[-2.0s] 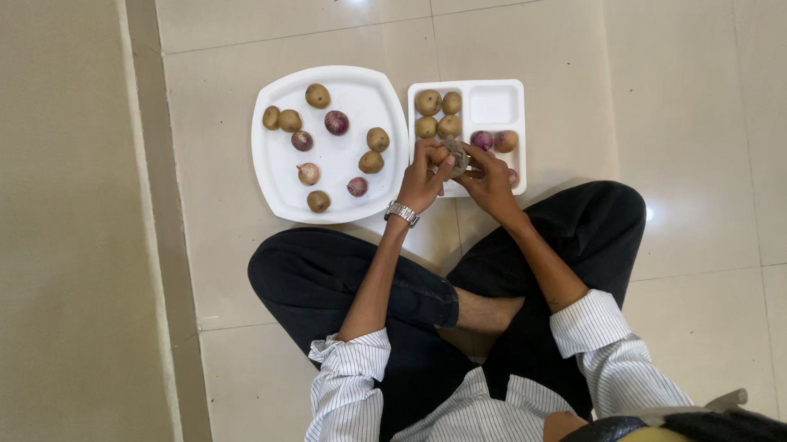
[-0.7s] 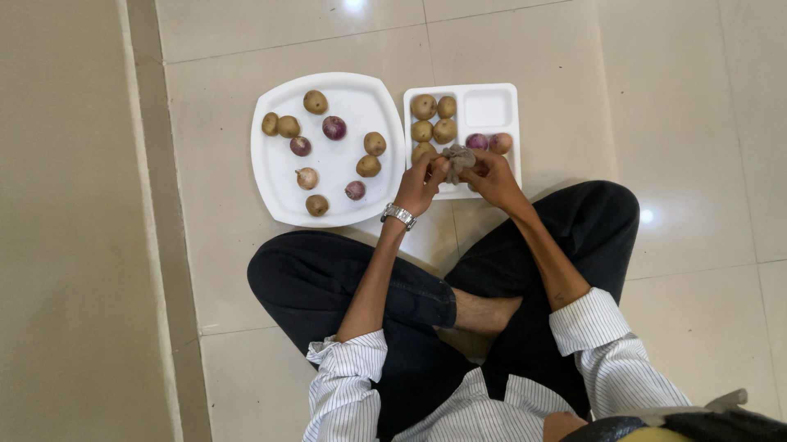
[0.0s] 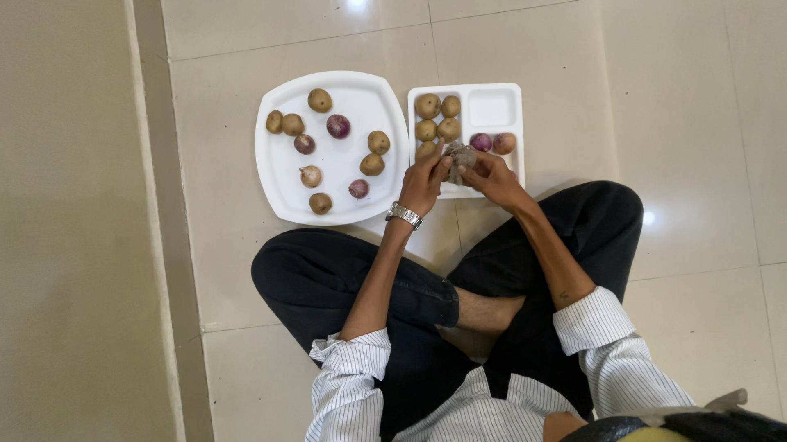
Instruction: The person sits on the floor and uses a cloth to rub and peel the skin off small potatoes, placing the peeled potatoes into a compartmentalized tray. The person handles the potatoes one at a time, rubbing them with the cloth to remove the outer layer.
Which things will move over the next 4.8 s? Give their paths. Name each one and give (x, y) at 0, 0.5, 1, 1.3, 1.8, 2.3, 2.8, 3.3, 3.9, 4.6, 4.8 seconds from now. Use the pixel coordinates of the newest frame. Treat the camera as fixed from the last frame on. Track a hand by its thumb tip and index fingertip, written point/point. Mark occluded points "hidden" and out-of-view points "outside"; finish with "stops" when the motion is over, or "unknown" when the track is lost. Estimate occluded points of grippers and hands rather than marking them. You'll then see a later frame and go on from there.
left hand: (450, 159)/(444, 138) (453, 162)/(450, 145) (452, 167)/(451, 143) (450, 167)/(440, 152) (450, 177)/(449, 155) (456, 172)/(449, 155) (457, 174)/(451, 154) (455, 182)/(443, 148) (453, 172)/(448, 153) (450, 165)/(444, 151) (449, 167)/(436, 148)
right hand: (460, 170)/(454, 165) (462, 161)/(453, 164) (462, 166)/(458, 164) (458, 173)/(454, 155) (469, 163)/(458, 168) (468, 158)/(452, 167) (463, 161)/(447, 169) (458, 172)/(448, 161) (468, 159)/(449, 167) (467, 154)/(446, 165) (461, 165)/(462, 159)

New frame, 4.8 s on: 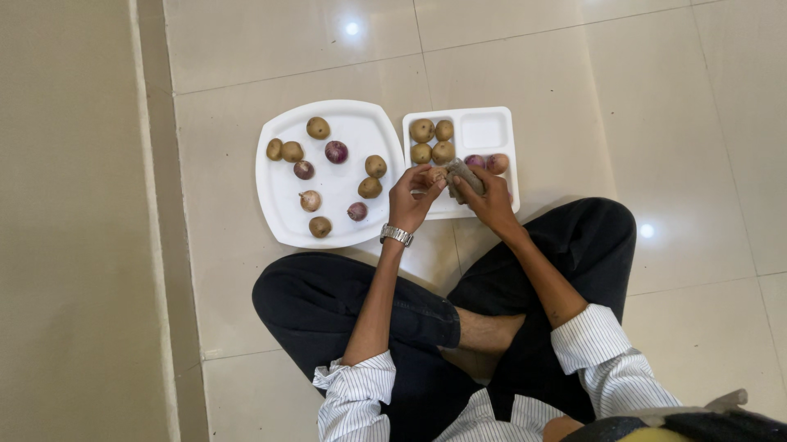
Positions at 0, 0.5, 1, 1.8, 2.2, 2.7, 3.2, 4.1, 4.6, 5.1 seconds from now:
grey cloth: (462, 178) (465, 175) (456, 172) (455, 175) (461, 188) (456, 173) (438, 190) (453, 189) (453, 186) (442, 196)
small brown potato: (437, 177) (437, 181) (436, 181) (438, 186) (439, 183) (445, 188) (442, 189) (438, 193) (435, 188) (437, 183)
left hand: (444, 184)/(431, 167) (447, 190)/(440, 171) (443, 189)/(434, 170) (443, 193)/(436, 174) (442, 183)/(440, 173) (440, 180)/(443, 185) (428, 176)/(436, 181) (433, 181)/(436, 181) (433, 178)/(429, 183) (429, 179)/(439, 178)
right hand: (456, 182)/(457, 177) (461, 180)/(457, 179) (469, 170)/(454, 158) (463, 178)/(457, 175) (458, 192)/(457, 181) (456, 186)/(451, 171) (449, 202)/(443, 185) (455, 195)/(450, 177) (453, 195)/(454, 179) (448, 207)/(443, 190)

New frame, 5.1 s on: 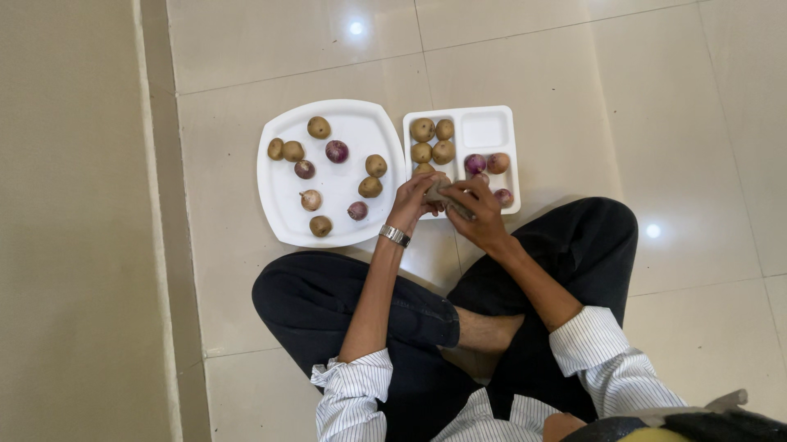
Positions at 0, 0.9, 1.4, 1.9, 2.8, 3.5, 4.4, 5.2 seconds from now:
grey cloth: (443, 194) (432, 194) (443, 178) (438, 190) (451, 196) (435, 243) (469, 167) (462, 178)
small brown potato: (439, 180) (436, 181) (433, 187) (435, 194) (437, 206) (412, 210) (418, 183) (409, 186)
left hand: (431, 177)/(441, 176) (429, 175)/(434, 176) (421, 169)/(426, 178) (415, 168)/(427, 180) (422, 189)/(437, 199) (406, 192)/(409, 202) (413, 172)/(427, 178) (397, 167)/(409, 177)
right hand: (449, 205)/(444, 188) (438, 207)/(434, 193) (447, 187)/(443, 170) (439, 198)/(438, 180) (450, 196)/(449, 183) (439, 243)/(438, 236) (458, 171)/(463, 157) (416, 324)/(395, 309)

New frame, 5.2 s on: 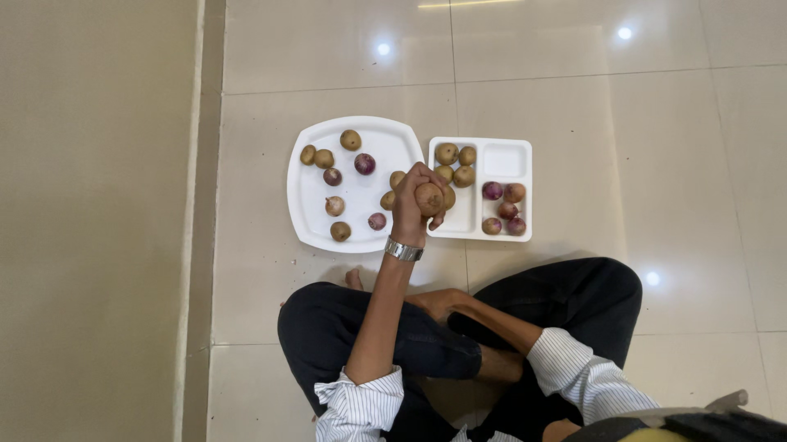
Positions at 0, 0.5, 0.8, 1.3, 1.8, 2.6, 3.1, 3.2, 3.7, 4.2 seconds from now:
grey cloth: (478, 196) (474, 203) (453, 201) (450, 198) (455, 198) (464, 214) (460, 209) (461, 210) (457, 204) (449, 204)
small brown potato: (429, 198) (423, 196) hidden hidden hidden (453, 208) hidden hidden hidden (432, 193)
left hand: (419, 179)/(430, 189) (421, 179)/(426, 190) (438, 182)/(439, 193) (436, 179)/(442, 191) (438, 185)/(446, 190) (446, 183)/(441, 181) (446, 189)/(447, 191) (444, 191)/(446, 189) (441, 192)/(443, 191) (428, 187)/(433, 182)
right hand: (415, 334)/(394, 317) (466, 195)/(466, 187) (456, 213)/(457, 191) (461, 221)/(452, 199) (456, 221)/(458, 185) (461, 227)/(460, 198) (465, 225)/(459, 196) (464, 219)/(462, 195) (459, 221)/(456, 194) (454, 225)/(450, 199)

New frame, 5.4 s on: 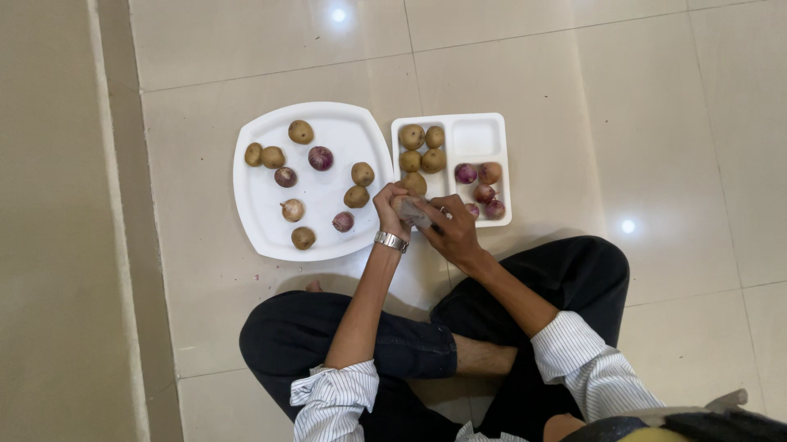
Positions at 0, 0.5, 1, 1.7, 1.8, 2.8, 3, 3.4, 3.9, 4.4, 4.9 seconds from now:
grey cloth: (412, 211) (415, 209) (414, 210) (421, 207) (416, 217) (429, 210) (425, 214) (425, 221) (435, 213) stops
small brown potato: (398, 204) hidden hidden hidden hidden hidden hidden hidden hidden (415, 214) (413, 215)
left hand: (396, 188)/(403, 193) (404, 192)/(406, 192) (404, 186)/(408, 189) (412, 183)/(414, 185) (412, 189)/(414, 189) (414, 188)/(419, 198) (412, 188)/(412, 198) (402, 179)/(405, 204) (408, 176)/(413, 206) (399, 177)/(407, 206) (404, 174)/(412, 192)
right hand: (415, 228)/(411, 205) (418, 225)/(415, 203) (422, 225)/(418, 203) (423, 222)/(423, 197) (424, 225)/(423, 198) (425, 222)/(427, 196) (425, 226)/(423, 201) (425, 228)/(424, 203) (434, 214)/(435, 206) (434, 217)/(431, 200) (434, 220)/(427, 198)

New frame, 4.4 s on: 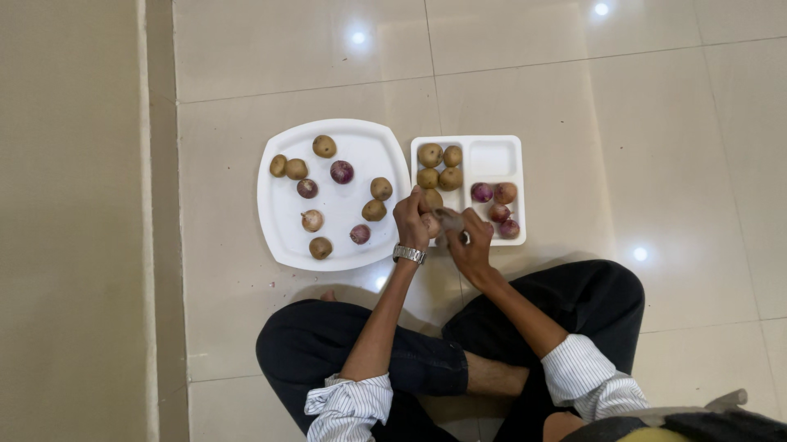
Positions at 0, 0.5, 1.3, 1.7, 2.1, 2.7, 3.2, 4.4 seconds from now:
grey cloth: (449, 222) (445, 224) (450, 227) (447, 221) (445, 224) (454, 213) (457, 219) (447, 246)
small brown potato: (429, 225) (427, 225) hidden hidden hidden (433, 206) (438, 219) hidden
left hand: (414, 188)/(422, 217) (420, 185)/(427, 203) (439, 189)/(433, 196) (431, 180)/(419, 186) (447, 191)/(419, 192) (440, 199)/(436, 191) (443, 222)/(437, 209) (439, 240)/(440, 228)
right hand: (448, 228)/(445, 211) (448, 231)/(442, 209) (447, 234)/(441, 211) (438, 229)/(439, 218) (436, 231)/(435, 208) (449, 205)/(443, 205) (449, 216)/(447, 216) (450, 251)/(448, 235)

